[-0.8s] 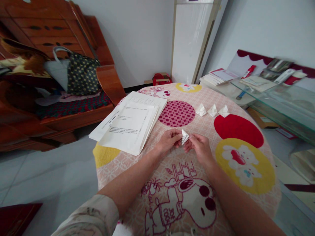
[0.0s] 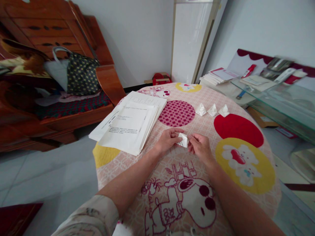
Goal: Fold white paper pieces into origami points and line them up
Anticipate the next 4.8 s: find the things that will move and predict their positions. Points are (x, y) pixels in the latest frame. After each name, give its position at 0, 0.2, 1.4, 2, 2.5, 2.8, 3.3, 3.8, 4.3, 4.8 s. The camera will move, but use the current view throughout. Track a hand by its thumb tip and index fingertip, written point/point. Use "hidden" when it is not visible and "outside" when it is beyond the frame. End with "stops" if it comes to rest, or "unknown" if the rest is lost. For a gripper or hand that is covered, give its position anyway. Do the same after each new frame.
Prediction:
left hand: (184, 140)/(184, 132) (185, 143)/(185, 134) (179, 142)/(179, 142) (179, 142)/(182, 139) (180, 141)/(182, 139) (179, 141)/(181, 140) (177, 140)/(179, 140) (174, 140)/(174, 139) (173, 140)/(173, 139) (179, 139)/(179, 135)
right hand: (187, 136)/(188, 142) (187, 136)/(188, 143) (187, 140)/(184, 139) (184, 140)/(181, 141) (185, 140)/(183, 142) (185, 140)/(183, 142) (185, 141)/(183, 143) (189, 142)/(189, 142) (183, 141)/(181, 143) (184, 139)/(181, 141)

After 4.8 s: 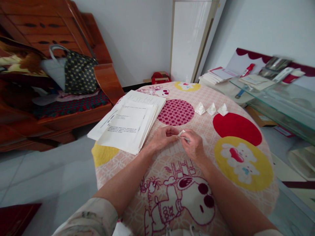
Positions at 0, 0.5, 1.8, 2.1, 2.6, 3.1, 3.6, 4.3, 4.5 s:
white folded origami point: (181, 134) (179, 137) (180, 138) (179, 139) (179, 140) (179, 141) (187, 138) stops
left hand: (178, 138)/(178, 134) (176, 137)/(179, 134) (181, 134)/(177, 137) (179, 135)/(178, 136) (177, 136)/(179, 135) (178, 136)/(179, 135) (183, 141)/(185, 134) (185, 138)/(187, 135) (184, 140)/(186, 138)
right hand: (183, 138)/(180, 140) (183, 138)/(181, 140) (183, 139)/(182, 141) (186, 141)/(182, 142) (187, 145)/(180, 144) (188, 146)/(180, 143) (193, 139)/(190, 139) (193, 139)/(189, 140) (190, 142)/(184, 142)

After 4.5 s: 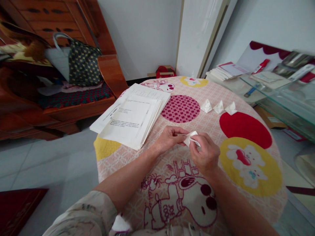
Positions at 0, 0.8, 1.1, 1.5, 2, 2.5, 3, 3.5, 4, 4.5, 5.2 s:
white folded origami point: (190, 138) (184, 139) (185, 137) (186, 140) (187, 141) (187, 138) stops
left hand: (189, 138)/(190, 136) (182, 140)/(184, 142) (182, 138)/(183, 132) (181, 138)/(183, 139) (184, 140)/(186, 142) (179, 137)/(182, 139) (182, 137)/(184, 141) (183, 138)/(184, 141) (182, 141)/(183, 143) (185, 132)/(188, 130) (187, 133)/(185, 132)
right hand: (195, 140)/(189, 140) (188, 140)/(186, 140) (190, 138)/(187, 137) (189, 138)/(185, 138) (190, 139)/(186, 140) (196, 140)/(192, 138) (194, 138)/(192, 137) (198, 137)/(200, 146) (198, 139)/(203, 146) (197, 139)/(202, 146) (196, 133)/(199, 139)

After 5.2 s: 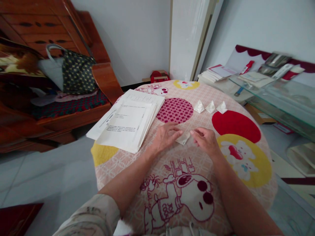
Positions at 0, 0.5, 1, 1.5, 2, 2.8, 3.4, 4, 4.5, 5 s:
white folded origami point: (184, 138) (182, 137) (180, 139) (180, 138) (226, 113) (234, 107) stops
left hand: (181, 133)/(180, 133) (167, 122)/(169, 128) unknown
right hand: (191, 132)/(193, 139) (192, 135)/(185, 132) (190, 139)/(183, 138) (190, 141)/(184, 141) (230, 119)/(226, 118) (238, 111)/(236, 111) (221, 110)/(218, 112) (180, 133)/(182, 138) stops

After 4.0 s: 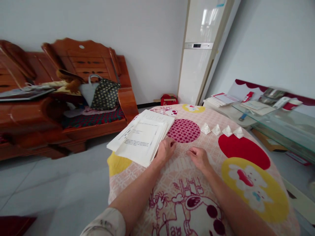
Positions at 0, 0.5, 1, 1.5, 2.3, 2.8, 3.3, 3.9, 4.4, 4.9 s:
white printed paper sheet: (140, 136) (140, 136) (140, 136) (140, 136) (140, 136) (139, 138) (140, 137) (140, 136) (183, 154) (194, 146)
left hand: (175, 143)/(176, 146) (149, 140)/(148, 135) (151, 140)/(150, 137) (155, 141)/(153, 137) (153, 156)/(152, 145) (149, 152)/(149, 146) (145, 144)/(145, 146) (152, 143)/(150, 147) (190, 143)/(188, 153) (178, 151)/(181, 145)
right hand: (188, 151)/(191, 157) (189, 152)/(190, 157) (189, 152)/(191, 158) (189, 152)/(190, 158) (189, 152)/(192, 158) (189, 152)/(192, 158) (189, 153)/(192, 158) (189, 152)/(191, 158) (196, 158)/(192, 157) (204, 153)/(202, 154)

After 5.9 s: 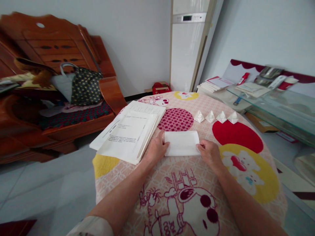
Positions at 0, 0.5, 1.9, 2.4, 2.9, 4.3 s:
left hand: (167, 142)/(164, 131) (167, 143)/(168, 142) (167, 144)/(168, 136) (167, 144)/(167, 136) (167, 143)/(167, 135) (174, 146)/(180, 143)
right hand: (198, 144)/(198, 148) (198, 145)/(195, 143) (198, 142)/(195, 139) stops

